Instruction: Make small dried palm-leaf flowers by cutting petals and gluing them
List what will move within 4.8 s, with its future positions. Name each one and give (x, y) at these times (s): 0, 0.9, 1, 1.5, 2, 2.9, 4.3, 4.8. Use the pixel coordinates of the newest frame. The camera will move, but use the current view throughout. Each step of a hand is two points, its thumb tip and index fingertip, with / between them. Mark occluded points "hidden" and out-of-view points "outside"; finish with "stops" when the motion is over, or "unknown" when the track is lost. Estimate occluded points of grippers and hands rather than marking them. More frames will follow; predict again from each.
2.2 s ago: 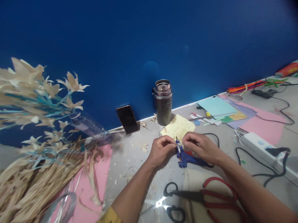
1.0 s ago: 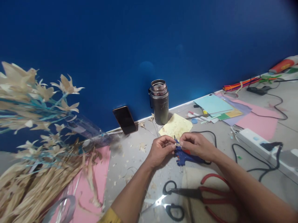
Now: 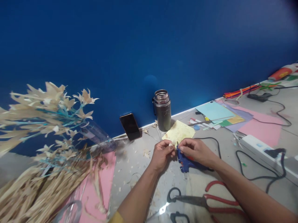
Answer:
small palm-leaf flower bud on thin stem: (175, 146) (177, 148) (177, 148) (179, 148) (179, 149) (179, 147) (164, 220) (161, 209)
left hand: (175, 146)/(172, 146) (178, 148)/(175, 148) (178, 148)/(175, 147) (180, 150)/(176, 149) (183, 152)/(179, 152) (181, 149)/(178, 149) outside/(165, 221) (163, 213)/(160, 207)
right hand: (180, 148)/(180, 152) (180, 149)/(180, 153) (180, 148)/(180, 153) (181, 147)/(181, 149) (181, 148)/(182, 152) (181, 146)/(181, 146) outside unknown

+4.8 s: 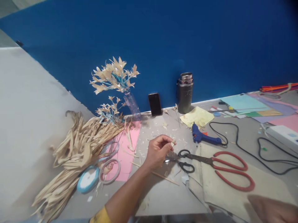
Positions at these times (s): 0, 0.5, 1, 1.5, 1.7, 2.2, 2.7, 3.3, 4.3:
small palm-leaf flower bud on thin stem: (173, 143) (171, 143) (161, 134) (155, 131) (155, 130) (155, 131) (153, 131) (167, 132) (175, 134)
small cut palm-leaf petal piece: (165, 125) (165, 125) (165, 125) (165, 125) (164, 126) (165, 124) (164, 127) (171, 132) (176, 130)
left hand: (175, 143)/(173, 144) (174, 142)/(172, 145) (164, 136)/(163, 138) (157, 132)/(155, 135) (156, 131)/(155, 135) (157, 132)/(156, 136) (155, 131)/(154, 135) (170, 132)/(167, 135) (177, 132)/(172, 135)

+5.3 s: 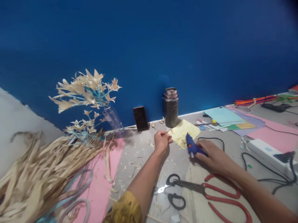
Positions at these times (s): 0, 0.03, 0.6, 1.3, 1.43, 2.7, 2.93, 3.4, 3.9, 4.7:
blue hot glue gun: (193, 147) (196, 145) (198, 137) (198, 139) (201, 138) (199, 138) (197, 140) (199, 139) (195, 144) (185, 163)
small palm-leaf flower bud on thin stem: (168, 134) (168, 134) (173, 133) (174, 132) (174, 132) (174, 132) (174, 132) (174, 132) (173, 130) (191, 141)
small cut palm-leaf petal piece: (170, 133) (170, 132) (175, 133) (176, 132) (175, 132) (176, 132) (176, 133) (176, 133) (175, 131) (194, 142)
left hand: (171, 133)/(167, 133) (171, 132)/(167, 133) (176, 133)/(171, 133) (176, 134)/(171, 133) (176, 134)/(171, 133) (176, 134)/(171, 134) (177, 134)/(171, 134) (177, 134)/(172, 133) (175, 132)/(170, 132) (193, 142)/(185, 139)
right hand: (196, 151)/(194, 150) (197, 149)/(195, 148) (201, 140)/(195, 150) (198, 143)/(198, 151) (200, 142)/(199, 150) (199, 143)/(199, 152) (197, 145)/(199, 154) (199, 144)/(201, 154) (195, 149)/(191, 149) (193, 142)/(192, 141)

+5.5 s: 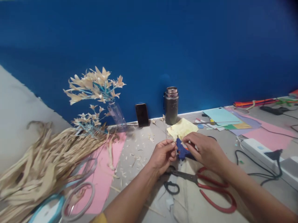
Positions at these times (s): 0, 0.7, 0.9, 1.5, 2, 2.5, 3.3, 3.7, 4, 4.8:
small palm-leaf flower bud on thin stem: (176, 142) (174, 146) (175, 146) (177, 149) stops
small cut palm-leaf petal piece: (176, 140) (175, 144) (176, 144) (177, 146) hidden hidden (175, 148) stops
left hand: (179, 144)/(174, 145) (176, 148)/(173, 149) (177, 148)/(175, 149) (179, 150)/(177, 153) (176, 151)/(177, 156) (176, 153)/(177, 155) (173, 149)/(173, 152) (176, 149)/(176, 154) (175, 150)/(176, 156) (175, 151)/(176, 156)
right hand: (187, 143)/(184, 145) (181, 145)/(181, 148) (181, 145)/(182, 148) (181, 147)/(183, 151) (180, 149)/(181, 152) (180, 149)/(180, 152) (179, 152)/(177, 152) (179, 149)/(179, 150) stops

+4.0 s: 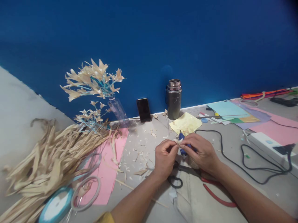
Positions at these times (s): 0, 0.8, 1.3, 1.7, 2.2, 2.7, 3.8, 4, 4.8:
left hand: (178, 145)/(179, 151) (177, 146)/(179, 152) (181, 146)/(178, 147) (183, 147)/(180, 148) (181, 147)/(180, 149) (182, 149)/(180, 147) (181, 146)/(180, 149) (181, 147)/(180, 149) (185, 148)/(183, 151)

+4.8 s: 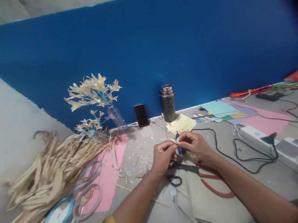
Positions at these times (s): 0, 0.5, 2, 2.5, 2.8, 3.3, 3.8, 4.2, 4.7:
left hand: (179, 145)/(179, 149) (179, 145)/(176, 147) (178, 146)/(177, 149) (177, 147)/(177, 150) (177, 147)/(176, 151) (177, 144)/(176, 147) (179, 145)/(176, 146) (168, 139)/(170, 148) (181, 147)/(183, 145)
right hand: (178, 143)/(179, 144) (178, 144)/(179, 146) (179, 144)/(180, 148) (179, 146)/(178, 149) (178, 146)/(178, 149) (177, 145)/(179, 146) (177, 148)/(179, 150) (179, 146)/(181, 148) (176, 148)/(180, 151)

